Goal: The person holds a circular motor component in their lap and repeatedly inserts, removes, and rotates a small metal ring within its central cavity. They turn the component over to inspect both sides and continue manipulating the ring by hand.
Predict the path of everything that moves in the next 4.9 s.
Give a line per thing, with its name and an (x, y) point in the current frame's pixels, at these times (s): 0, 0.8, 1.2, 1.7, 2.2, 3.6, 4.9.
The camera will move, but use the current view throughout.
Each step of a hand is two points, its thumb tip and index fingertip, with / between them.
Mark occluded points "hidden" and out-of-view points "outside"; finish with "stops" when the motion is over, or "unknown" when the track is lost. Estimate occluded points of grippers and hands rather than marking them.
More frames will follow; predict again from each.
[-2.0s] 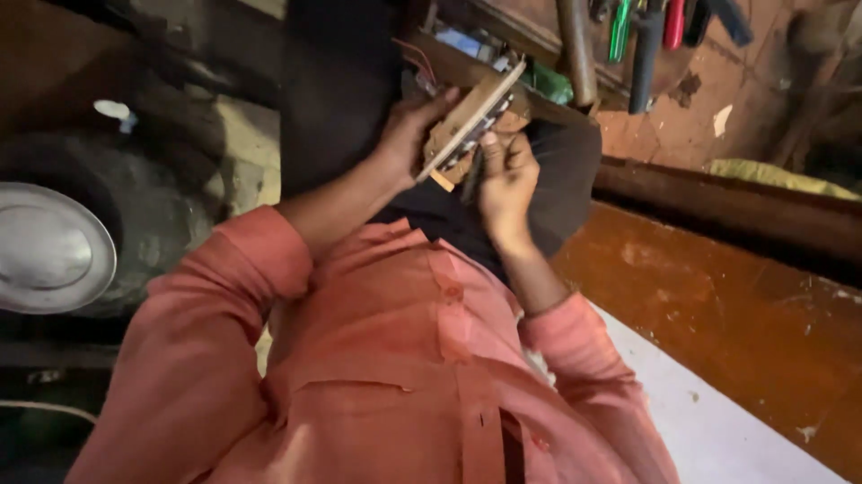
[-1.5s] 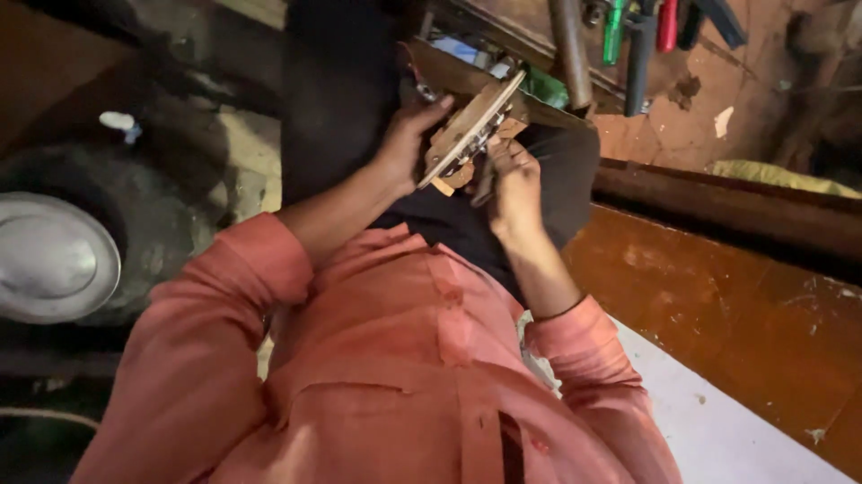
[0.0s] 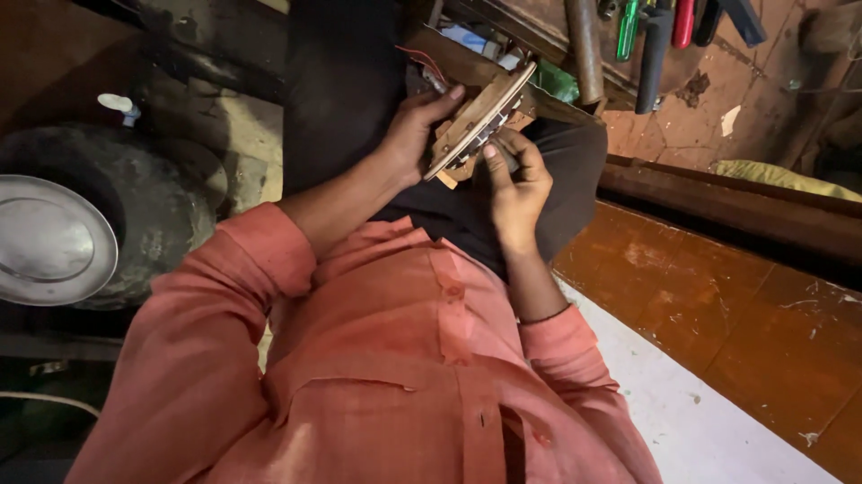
small dark piece of sandpaper: (496, 159) (483, 172) (494, 172) (500, 170) (502, 165) (489, 166) (477, 168)
right hand: (489, 147)/(498, 133) (503, 147)/(505, 146) (499, 150)/(489, 151) (501, 138)/(488, 155) (501, 141)/(490, 148) (487, 137)/(482, 151) (482, 152)/(491, 145)

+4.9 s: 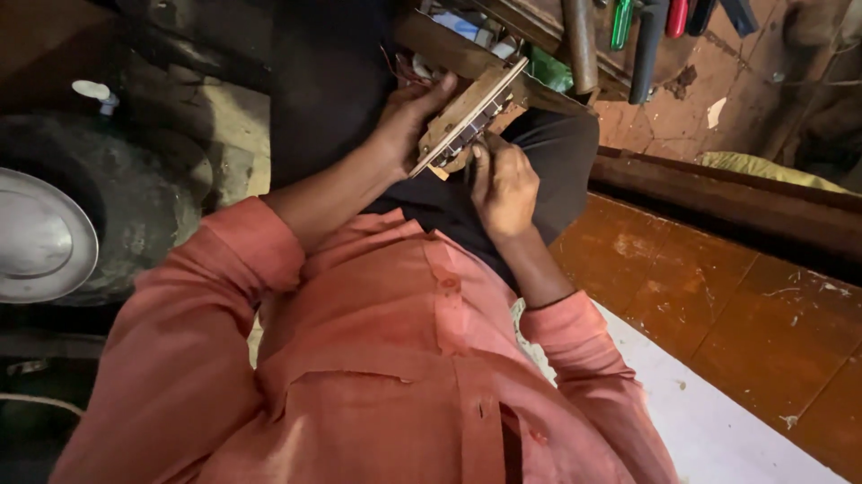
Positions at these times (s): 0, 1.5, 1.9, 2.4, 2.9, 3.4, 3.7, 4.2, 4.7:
small dark piece of sandpaper: (473, 164) (469, 181) (464, 176) (500, 165) (495, 168) (484, 171) (474, 177) (466, 181) (461, 184)
right hand: (478, 148)/(488, 141) (495, 138)/(490, 146) (484, 141)/(483, 145) (490, 138)/(478, 144) (483, 143)/(477, 156) (487, 142)/(481, 153) (488, 143)/(478, 154) (479, 155)/(485, 161) (491, 152)/(484, 163)

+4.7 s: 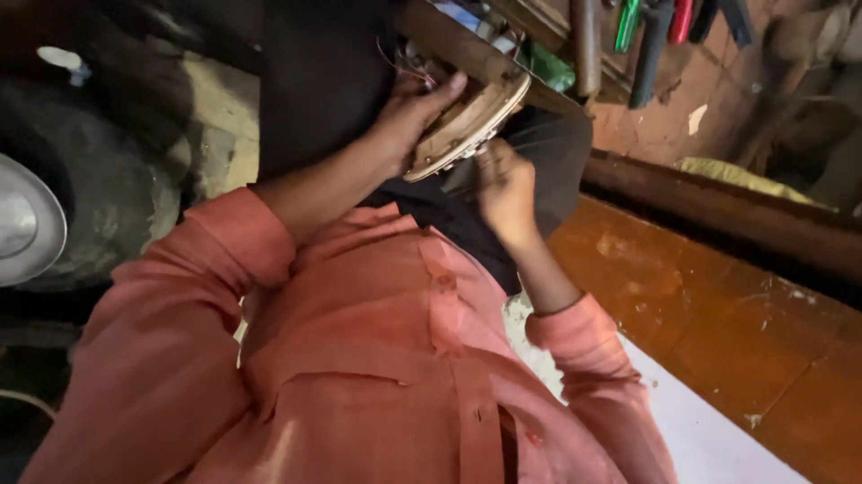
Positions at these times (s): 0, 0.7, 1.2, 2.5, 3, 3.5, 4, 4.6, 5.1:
round fan motor stator with cream cover: (467, 124) (479, 119) (474, 119) (478, 114) (477, 114) (467, 119) (477, 111) (470, 109) (466, 105)
small dark piece of sandpaper: (462, 176) (473, 173) (465, 173) (490, 153) (473, 167) (462, 173) (467, 168) (470, 160) (465, 162)
right hand: (494, 145)/(486, 156) (493, 147)/(491, 153) (499, 138)/(489, 152) (487, 146)/(494, 138) (494, 142)/(499, 138) (489, 141)/(491, 139) (494, 141)/(497, 138) (481, 143)/(486, 137) (485, 132)/(500, 142)

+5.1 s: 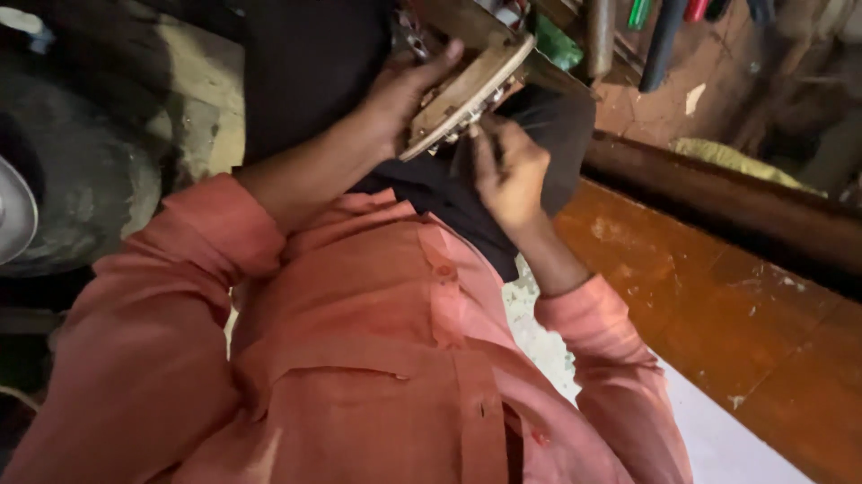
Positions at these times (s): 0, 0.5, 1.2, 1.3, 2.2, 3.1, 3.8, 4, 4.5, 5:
small dark piece of sandpaper: (463, 156) (472, 164) (465, 160) (470, 164) (472, 162) (493, 156) (475, 162) (492, 146) (482, 154) (473, 156)
right hand: (485, 125)/(500, 136) (492, 131)/(489, 135) (485, 133)/(483, 136) (493, 131)/(483, 131) (492, 136)/(491, 128) (500, 129)/(488, 137) (502, 125)/(489, 122) (498, 125)/(482, 120) (491, 129)/(484, 130) (493, 123)/(492, 125)

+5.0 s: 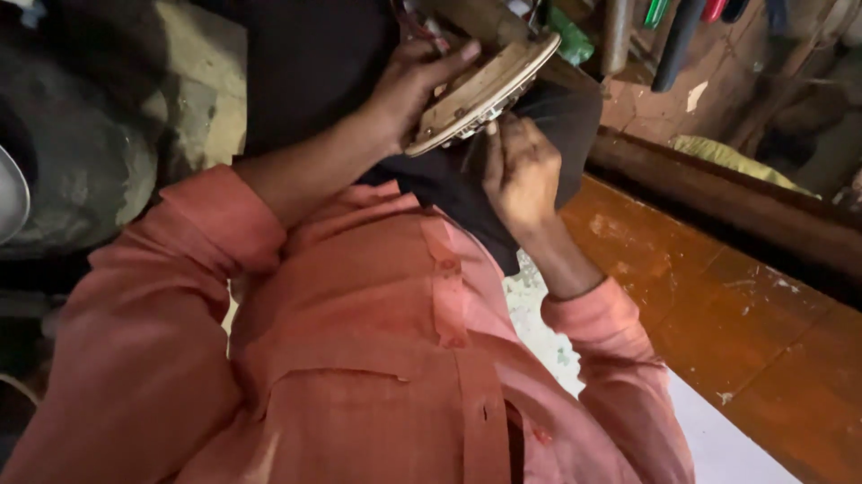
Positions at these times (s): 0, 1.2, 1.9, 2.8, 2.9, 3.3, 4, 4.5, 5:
round fan motor stator with cream cover: (482, 94) (480, 95) (479, 95) (469, 74) (469, 73) (480, 82) (476, 89) (478, 86) (486, 95)
small dark piece of sandpaper: (477, 153) (495, 145) (497, 142) (492, 145) (477, 140) (476, 139) (474, 146) (473, 150) (476, 157)
left hand: (466, 52)/(463, 66) (468, 50)/(476, 62) (467, 48)/(478, 62) (456, 23)/(480, 34) (453, 19)/(478, 35) (460, 36)/(487, 52) (455, 49)/(485, 70) (465, 45)/(484, 74) (473, 48)/(481, 62)
right hand: (499, 121)/(497, 123) (498, 118)/(484, 129) (498, 117)/(478, 132) (517, 123)/(514, 110) (498, 116)/(504, 101) (490, 122)/(499, 113) (493, 128)/(500, 105) (490, 124)/(491, 128) (499, 133)/(496, 139)

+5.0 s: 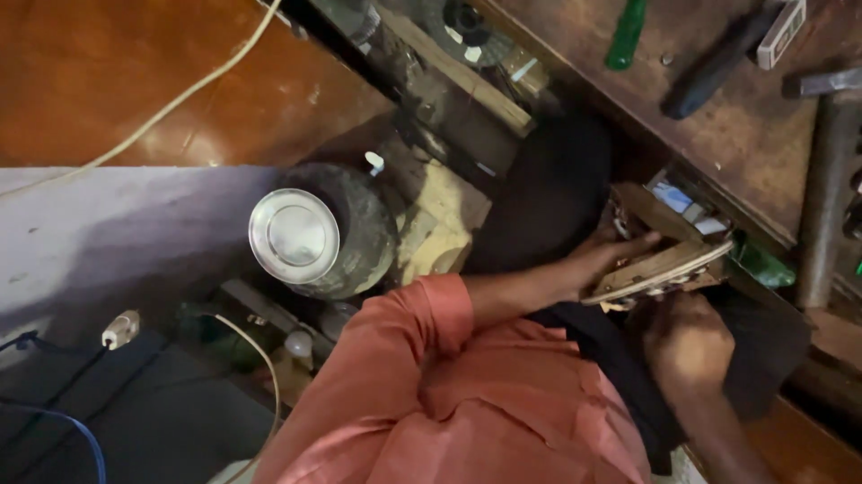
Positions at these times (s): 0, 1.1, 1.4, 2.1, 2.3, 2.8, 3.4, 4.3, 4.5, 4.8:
round fan motor stator with cream cover: (657, 270) (635, 230) (634, 242) (813, 372) (815, 378) (636, 285) (612, 275) (616, 288) (613, 290) (609, 283)
small dark piece of sandpaper: (640, 317) (821, 246) hidden hidden hidden hidden hidden hidden hidden hidden
left hand: (649, 235)/(657, 245) (651, 208)/(678, 217) (658, 219)/(688, 226) (777, 336)/(837, 337) (811, 332)/outside (644, 265)/(676, 265) (627, 257)/(659, 265) (622, 247)/(652, 273) (619, 243)/(653, 273) (621, 241)/(653, 263)
right hand: (666, 303)/(662, 307) outside outside (823, 431)/outside (851, 430)/(839, 433) (683, 337)/(660, 349) (694, 293)/(683, 305) (687, 308)/(706, 296) (692, 309)/(710, 297) (789, 282)/(816, 269)

